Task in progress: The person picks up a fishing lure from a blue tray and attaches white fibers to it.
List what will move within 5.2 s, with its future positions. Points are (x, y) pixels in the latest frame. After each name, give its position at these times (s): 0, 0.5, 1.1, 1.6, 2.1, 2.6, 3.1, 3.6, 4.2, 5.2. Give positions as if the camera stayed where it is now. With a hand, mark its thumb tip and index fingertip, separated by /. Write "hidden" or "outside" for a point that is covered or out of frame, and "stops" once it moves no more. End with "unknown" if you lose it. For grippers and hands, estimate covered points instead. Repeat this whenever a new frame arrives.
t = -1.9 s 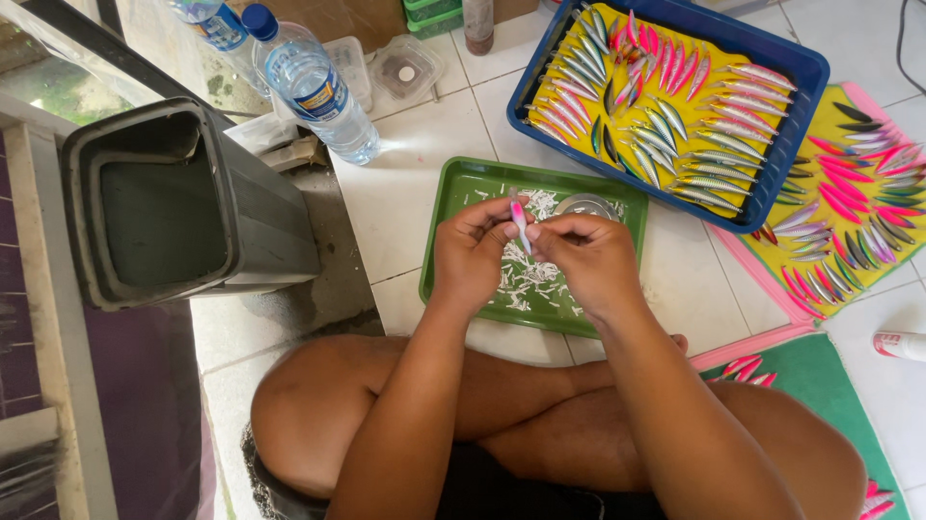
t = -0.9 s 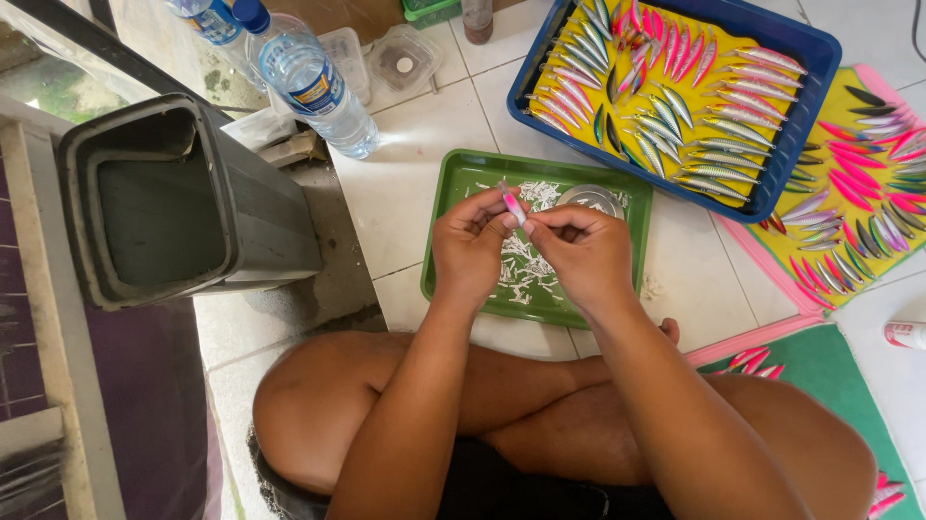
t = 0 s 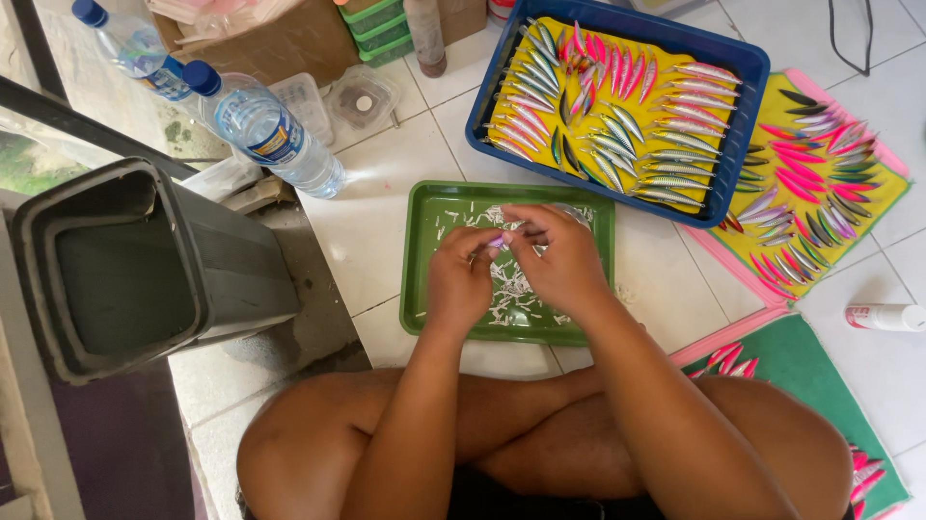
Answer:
pink, white and lilac fishing lure: (498, 241) (540, 204) (637, 97) (625, 96) (614, 87) (609, 91) (604, 96) stops
pink, white and blue fishing lure: (577, 103) (577, 103) (577, 103) (577, 103) (577, 103) (577, 103) (577, 103) (562, 157) (534, 252) (449, 228)
left hand: (497, 247)/(504, 233) (485, 241)/(486, 217) (489, 241)/(485, 221) (505, 252)/(499, 230) (512, 261)/(506, 236) (516, 266)/(510, 241) (517, 269)/(514, 243) (519, 271)/(517, 246) (529, 268)/(526, 226) (460, 230)/(479, 247)
right hand: (509, 235)/(505, 208) (565, 205)/(560, 191) (655, 106)/(667, 96) (655, 84)/(663, 83) (628, 84)/(633, 78) (596, 126)/(594, 120) (580, 114)/(596, 117) (604, 102)/(611, 104) (564, 258)/(571, 255) (525, 280)/(521, 291)

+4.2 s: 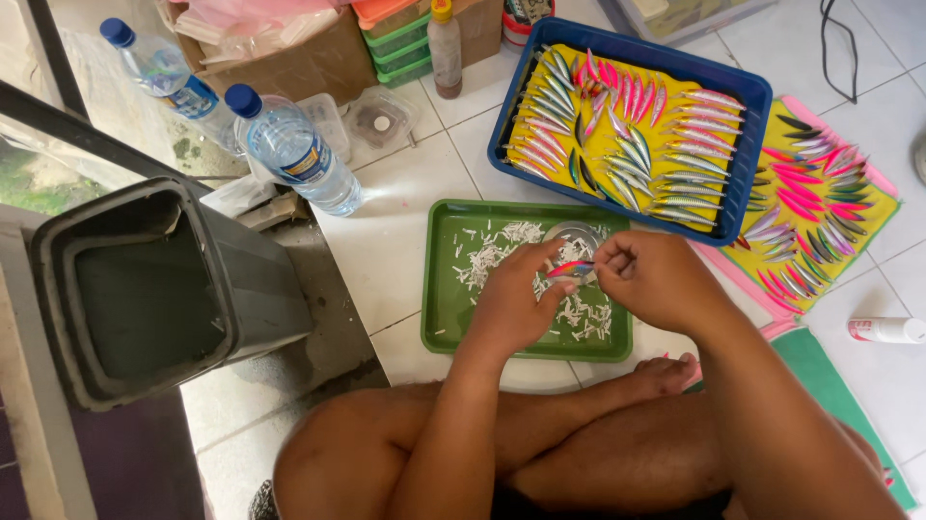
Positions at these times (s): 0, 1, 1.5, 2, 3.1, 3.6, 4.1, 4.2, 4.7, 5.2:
pink, white and blue fishing lure: (572, 269) (484, 244) (483, 253) (516, 262) (509, 270) (510, 270) (487, 259) (487, 259) (487, 259) (476, 261)
left hand: (566, 285)/(562, 243) (494, 247)/(513, 264) (507, 255)/(504, 258) (557, 272)/(549, 254) (549, 266)/(546, 261) (548, 266)/(545, 262) (523, 251)/(520, 243) (525, 250)/(520, 244) (520, 252)/(517, 244) (511, 250)/(506, 244)
right hand: (599, 274)/(604, 272) (547, 296)/(543, 306) (541, 281)/(537, 274) (561, 262)/(550, 254) (564, 261)/(554, 268) (561, 264)/(556, 270) (577, 256)/(578, 254) (581, 257)/(577, 257) (569, 267)/(569, 265) (572, 266)/(566, 265)

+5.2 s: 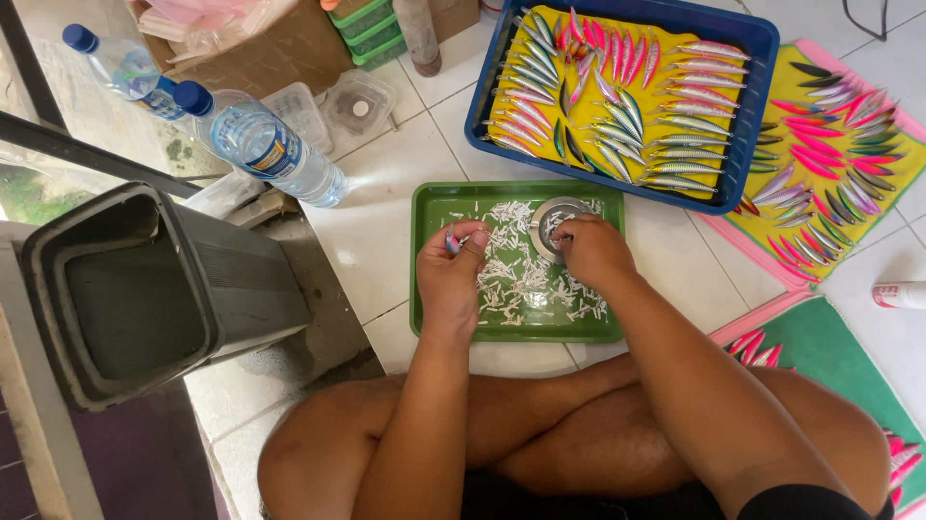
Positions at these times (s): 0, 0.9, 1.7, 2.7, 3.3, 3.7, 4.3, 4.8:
left hand: (486, 231)/(481, 225) (481, 228)/(478, 222) (479, 228)/(476, 222) (503, 239)/(502, 230) (494, 239)/(494, 232) stops
right hand: (563, 243)/(556, 242) (565, 240)/(557, 238) (570, 242)/(559, 239) (520, 246)/(514, 250) (565, 238)/(557, 232) (576, 234)/(562, 233) (575, 235)/(560, 226) (570, 233)/(562, 225)

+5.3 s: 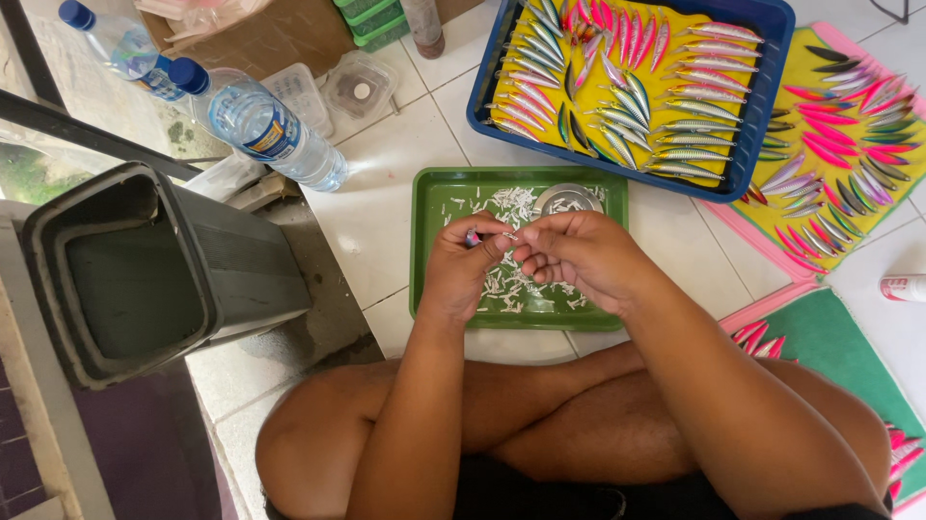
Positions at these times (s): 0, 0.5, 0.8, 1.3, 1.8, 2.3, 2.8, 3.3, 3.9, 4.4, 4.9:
pink, white and blue fishing lure: (473, 238) (480, 239) (477, 217) (495, 216) stops
left hand: (513, 235)/(510, 227) (518, 241)/(517, 225) (471, 217)/(483, 202) (487, 217)/(489, 197) (491, 215)/(492, 199) (493, 215)/(493, 196) (502, 219)/(495, 192) stops
right hand: (528, 235)/(516, 243) (527, 243)/(521, 244) (532, 224)/(532, 213) (521, 217)/(520, 211) (520, 221)/(514, 220) stops

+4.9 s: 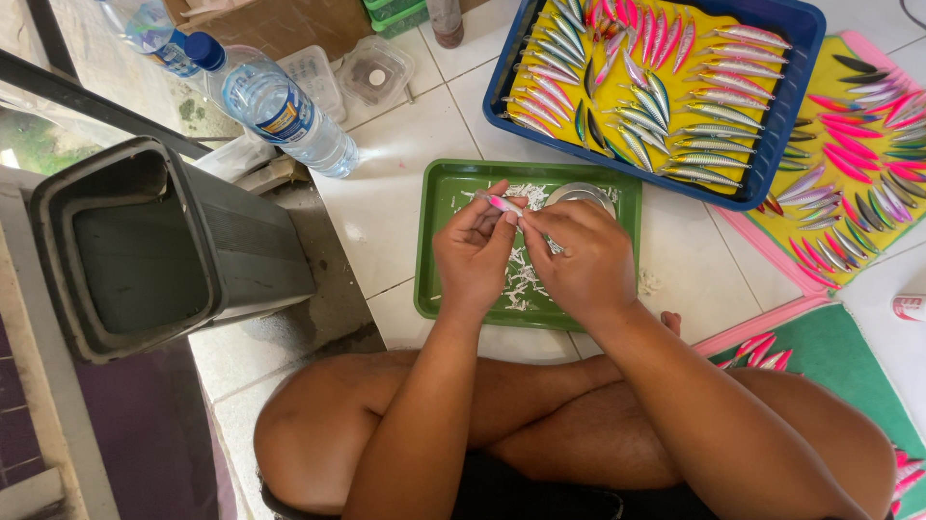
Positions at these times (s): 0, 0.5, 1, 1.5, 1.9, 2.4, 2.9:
pink, white and blue fishing lure: (505, 205) (501, 204) (502, 206) (512, 215) (518, 215) (523, 214) (526, 218)

